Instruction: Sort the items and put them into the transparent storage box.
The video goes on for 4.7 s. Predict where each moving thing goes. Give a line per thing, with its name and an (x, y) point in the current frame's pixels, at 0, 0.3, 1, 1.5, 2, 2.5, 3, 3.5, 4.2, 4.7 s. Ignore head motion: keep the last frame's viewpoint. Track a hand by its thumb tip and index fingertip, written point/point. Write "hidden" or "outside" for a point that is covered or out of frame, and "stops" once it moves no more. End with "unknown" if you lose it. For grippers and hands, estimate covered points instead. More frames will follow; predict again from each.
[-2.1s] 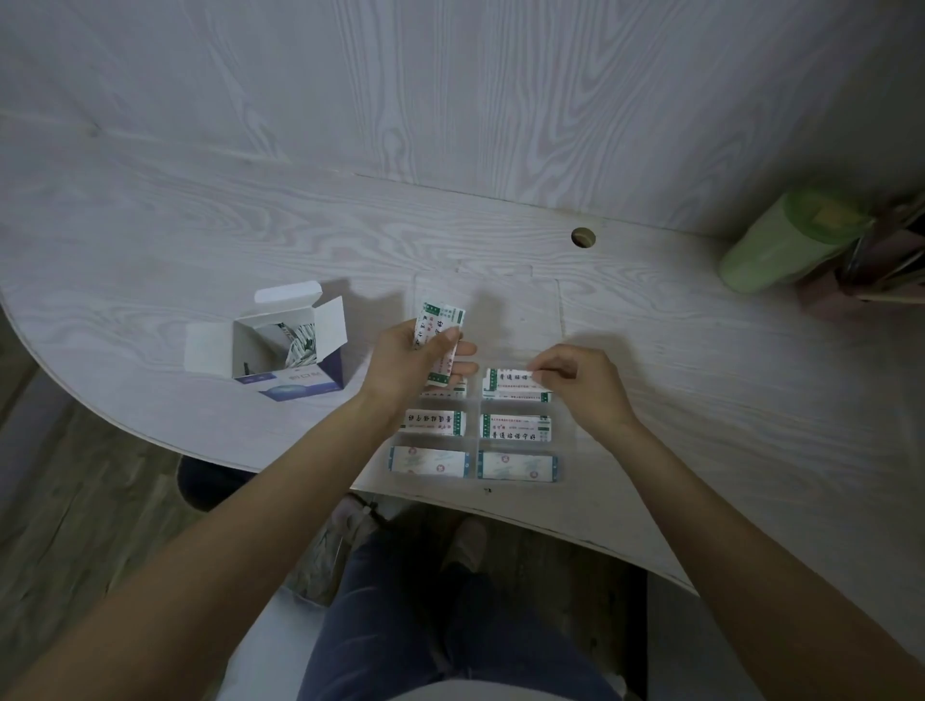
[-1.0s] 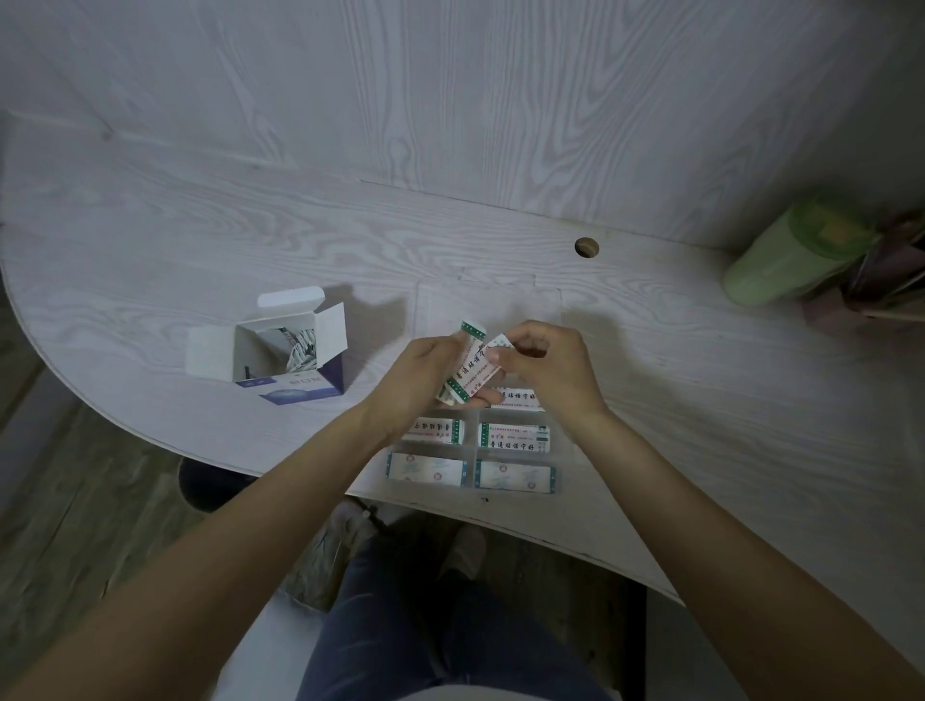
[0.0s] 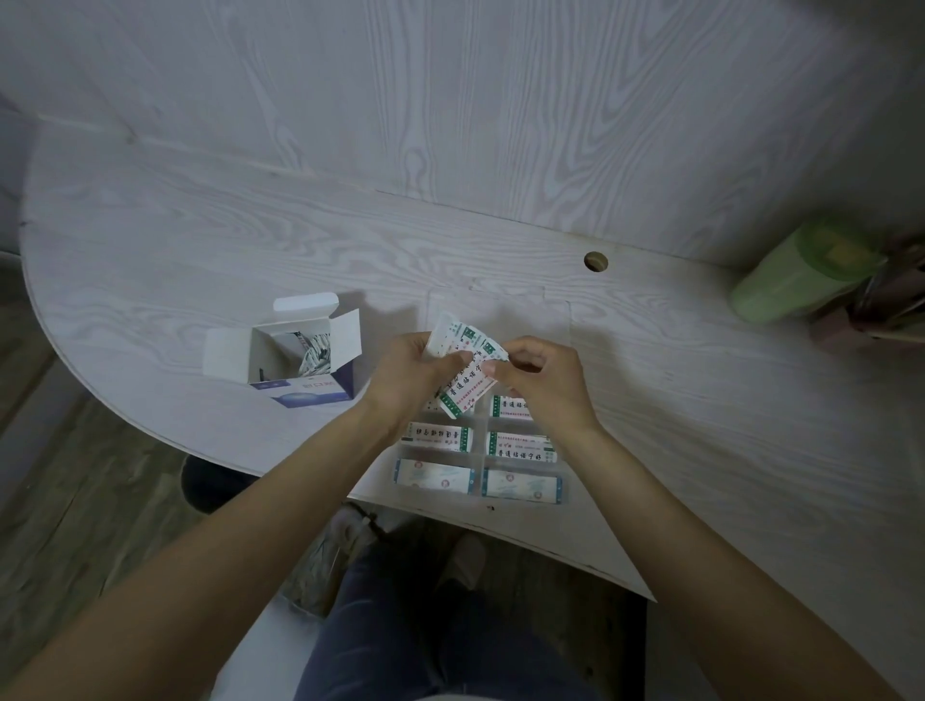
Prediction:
bunch of bandage packets: (461, 350) (460, 348) (455, 338) (456, 334) (427, 329) (419, 348) (425, 378) (426, 372) (441, 356) (418, 333)
few green and white bandage packets: (468, 386) (466, 388) (458, 372) (461, 362) (472, 355) (443, 369) (436, 394) (434, 392) (424, 388) (424, 388)
green and white bandage packet: hidden hidden hidden hidden hidden hidden hidden hidden (452, 369) (452, 387)
left hand: (467, 352)/(473, 351) (475, 366)/(477, 348) (464, 344)/(471, 341) (466, 337)/(471, 332) (428, 330)/(444, 346) (427, 363)/(427, 367) (420, 376)/(427, 380) (423, 368)/(427, 369) (442, 355)/(459, 386) (398, 326)/(433, 340)
right hand: (483, 362)/(486, 353) (482, 364)/(485, 341) (479, 354)/(477, 334) (481, 346)/(480, 343) (494, 350)/(496, 340) (462, 368)/(466, 363) (462, 388)/(463, 388) (466, 392)/(470, 385) (463, 356)/(455, 345) (467, 376)/(468, 378)

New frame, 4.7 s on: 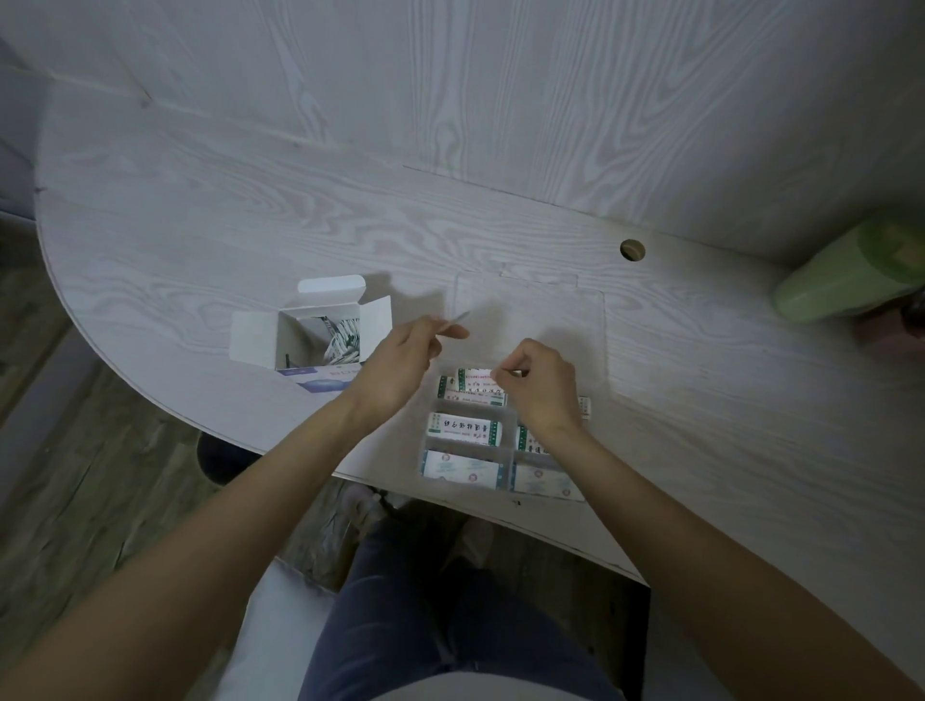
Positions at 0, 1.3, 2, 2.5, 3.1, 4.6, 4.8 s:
white and blue cardboard box: (322, 344) (322, 344) (322, 344) (322, 344) (338, 343) (341, 343) (335, 337)
bunch of bandage packets: (452, 324) (474, 387) (473, 391) (477, 395) hidden hidden hidden
green and white bandage packet: (483, 380) (477, 400) hidden hidden hidden hidden hidden
left hand: (433, 316)/(467, 332) (452, 371)/(458, 360) (438, 378)/(443, 365) (449, 382)/(454, 353) (323, 386)/(290, 288) (308, 386)/(293, 308) (299, 370)/(280, 296)
right hand: (498, 368)/(500, 371) (492, 383)/(491, 377) (500, 374)/(513, 394) (509, 365)/(516, 401) (366, 327)/(355, 309) (338, 345)/(344, 346) (343, 311)/(352, 311)

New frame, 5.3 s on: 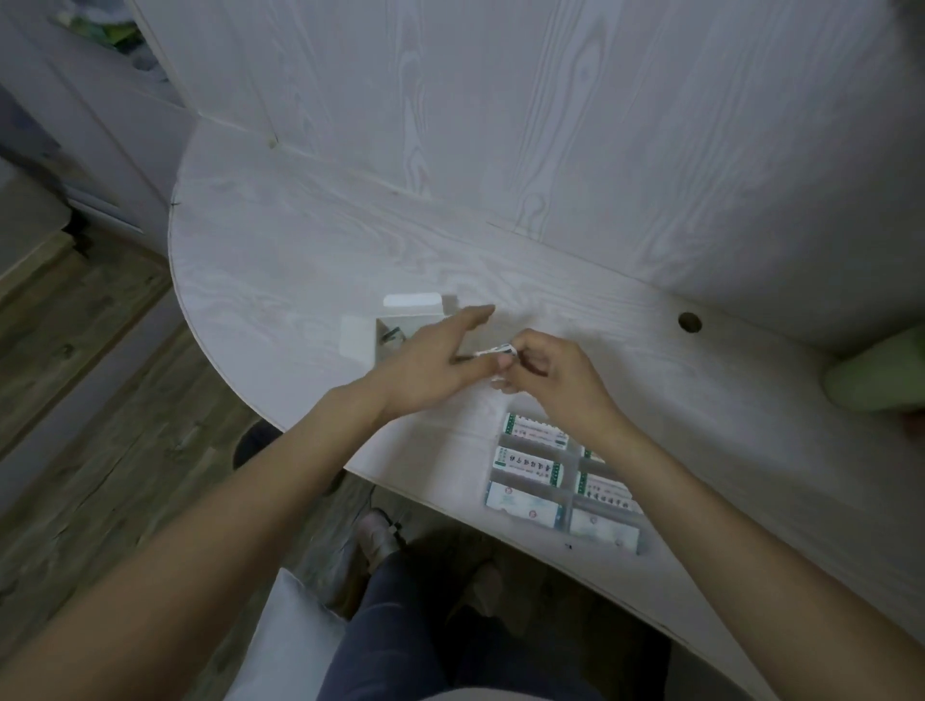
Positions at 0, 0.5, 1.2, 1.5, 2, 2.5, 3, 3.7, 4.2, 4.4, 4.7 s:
fanned bunch of bandage packets: (496, 354) (544, 393) (568, 391) (575, 389) (582, 382) (549, 363) (511, 361) (521, 382) (563, 362) (554, 363) (537, 363)
few green and white bandage packets: hidden hidden (575, 427) (580, 429) (602, 423) (581, 422) (550, 428) (538, 430) (563, 435) stops
left hand: (509, 354)/(498, 308) (564, 410)/(570, 407) (574, 414)/(581, 385) (582, 398)/(589, 389) (599, 410)/(604, 388) (565, 392)/(554, 368) (505, 378)/(511, 364) (521, 401)/(517, 399) (571, 379)/(584, 384) (560, 381)/(567, 378) (555, 377)/(556, 377)
right hand: (500, 365)/(504, 371) (564, 410)/(570, 395) (599, 422)/(599, 394) (598, 417)/(600, 396) (614, 415)/(632, 415) (596, 419)/(603, 419) (564, 421)/(562, 409) (552, 427)/(557, 424) (569, 380)/(574, 380) (569, 384)/(573, 379) (580, 382)/(583, 372)

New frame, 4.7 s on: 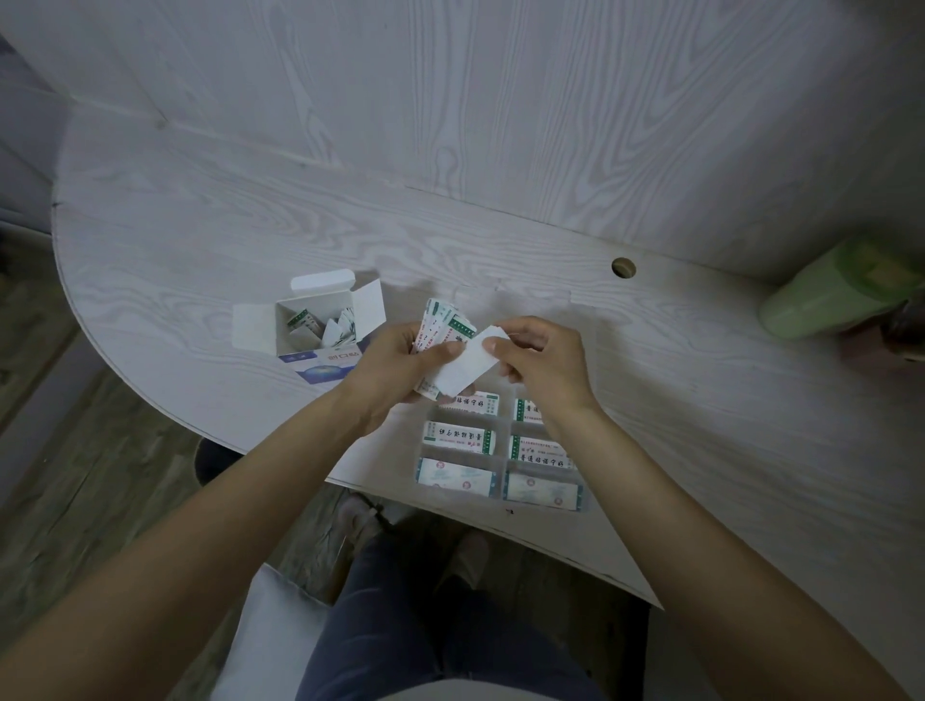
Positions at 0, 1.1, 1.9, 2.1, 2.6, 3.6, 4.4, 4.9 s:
fanned bunch of bandage packets: (441, 331) (427, 345) (457, 327) (459, 325) (468, 324) (430, 335) (436, 361) (435, 363)
green and white bandage packet: (468, 361) (464, 399) (471, 403) (471, 403) (471, 403) (471, 403) hidden hidden
few green and white bandage packets: hidden hidden (453, 361) (458, 364) (468, 371) (484, 352) (463, 399) (459, 400)
left hand: (460, 344)/(465, 343) (430, 357)/(436, 349) (461, 327)/(481, 344) (470, 336)/(479, 341) (476, 329)/(481, 347) (437, 318)/(447, 328) (429, 358)/(421, 383) (429, 359)/(427, 378)
right hand: (489, 345)/(489, 334) (479, 388)/(477, 390) (470, 343)/(473, 335) (477, 341)/(478, 331) (488, 345)/(490, 334) (502, 339)/(501, 327) (486, 387)/(481, 387) (478, 389)/(483, 390)

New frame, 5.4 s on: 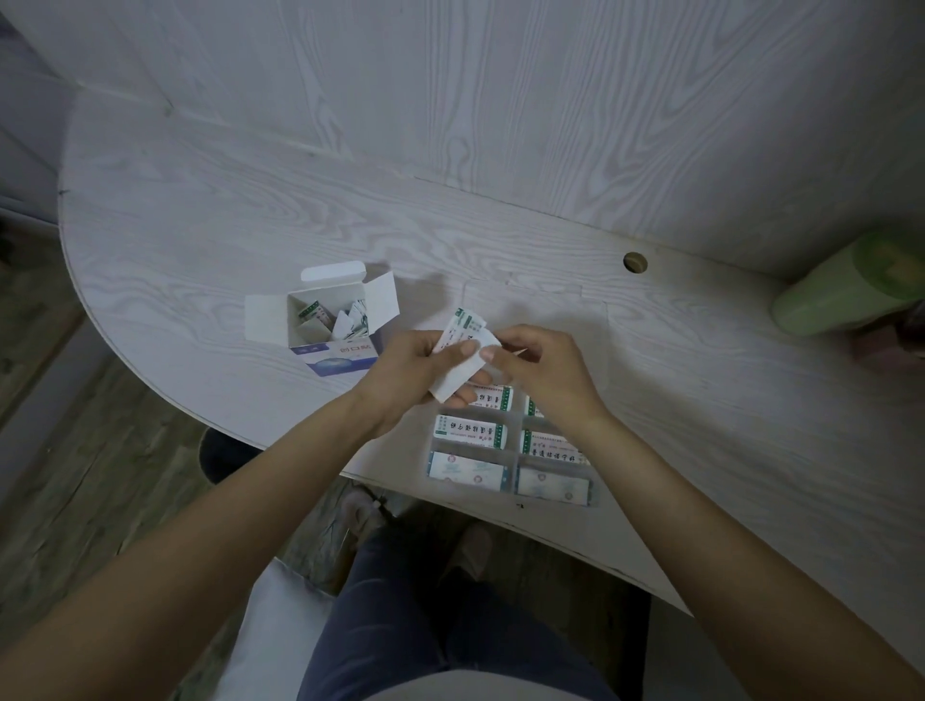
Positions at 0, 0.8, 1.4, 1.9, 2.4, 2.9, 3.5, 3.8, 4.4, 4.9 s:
fanned bunch of bandage packets: (462, 331) (422, 331) (449, 342) (449, 351) (453, 353) (445, 337) (456, 367) stops
green and white bandage packet: (464, 367) (486, 384) (478, 389) (478, 394) (476, 391) stops
left hand: (473, 340)/(485, 356) (417, 321)/(434, 346) (443, 334)/(449, 361) (445, 343)/(450, 369) (451, 345)/(452, 372) (436, 348)/(438, 361) (453, 385)/(449, 379) (460, 386)/(452, 385) (448, 378)/(446, 375) (450, 385)/(443, 384)
right hand: (484, 348)/(479, 341) (501, 373)/(499, 364) (494, 374)/(490, 373) (495, 379)/(490, 378) (492, 378)/(488, 381) (490, 380)/(485, 382) (492, 384)/(492, 376) (489, 384)/(488, 375) stops

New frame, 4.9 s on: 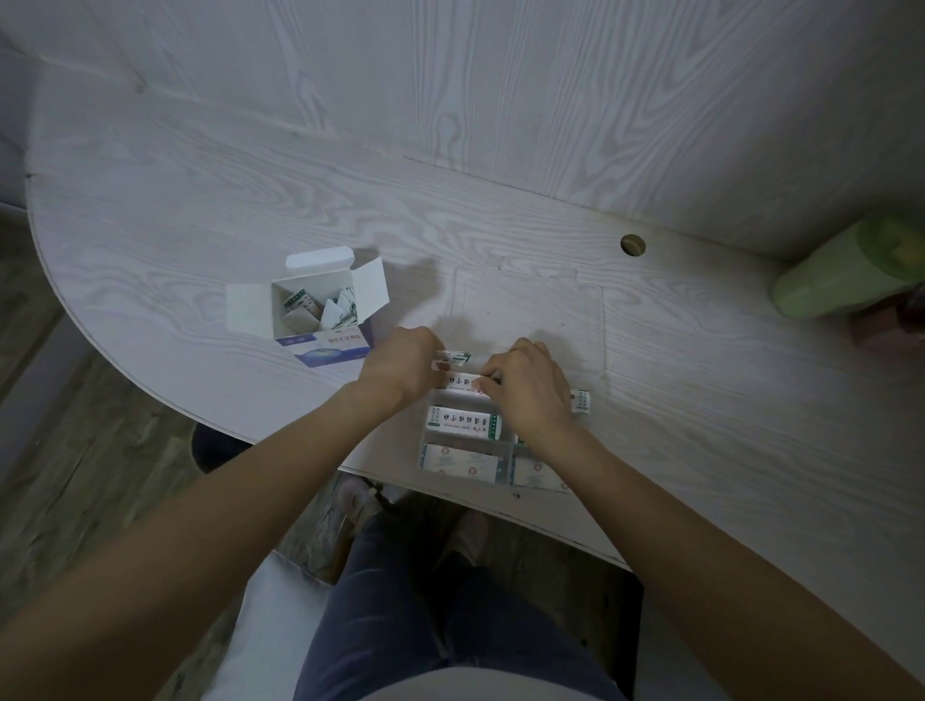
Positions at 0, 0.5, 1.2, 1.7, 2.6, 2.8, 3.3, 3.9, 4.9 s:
fanned bunch of bandage packets: (452, 358) (452, 345) (512, 329) (552, 329) (522, 324) (527, 329) (552, 329) (541, 332) (541, 358)
green and white bandage packet: (464, 383) (466, 383) (487, 389) stops
green and white bandage packet: hidden hidden (513, 363) (566, 369) (553, 396) (551, 397) (565, 400) (565, 400) hidden
green and white bandage packet: hidden hidden hidden hidden hidden hidden (565, 350) (550, 362) (555, 398)
left hand: (443, 375)/(436, 373) (464, 357)/(449, 363) (507, 339)/(526, 344) (557, 345)/(556, 357) (517, 319)/(529, 345) (520, 326)/(532, 345) (555, 340)/(555, 358) (535, 329)/(538, 357) (524, 347)/(533, 351)
right hand: (478, 371)/(481, 366) (478, 367)/(484, 362) (528, 349)/(532, 341) (587, 351)/(597, 360) (578, 390)/(573, 388) (574, 381)/(574, 376) (592, 341)/(583, 336) (569, 367)/(569, 355) (574, 370)/(569, 363)

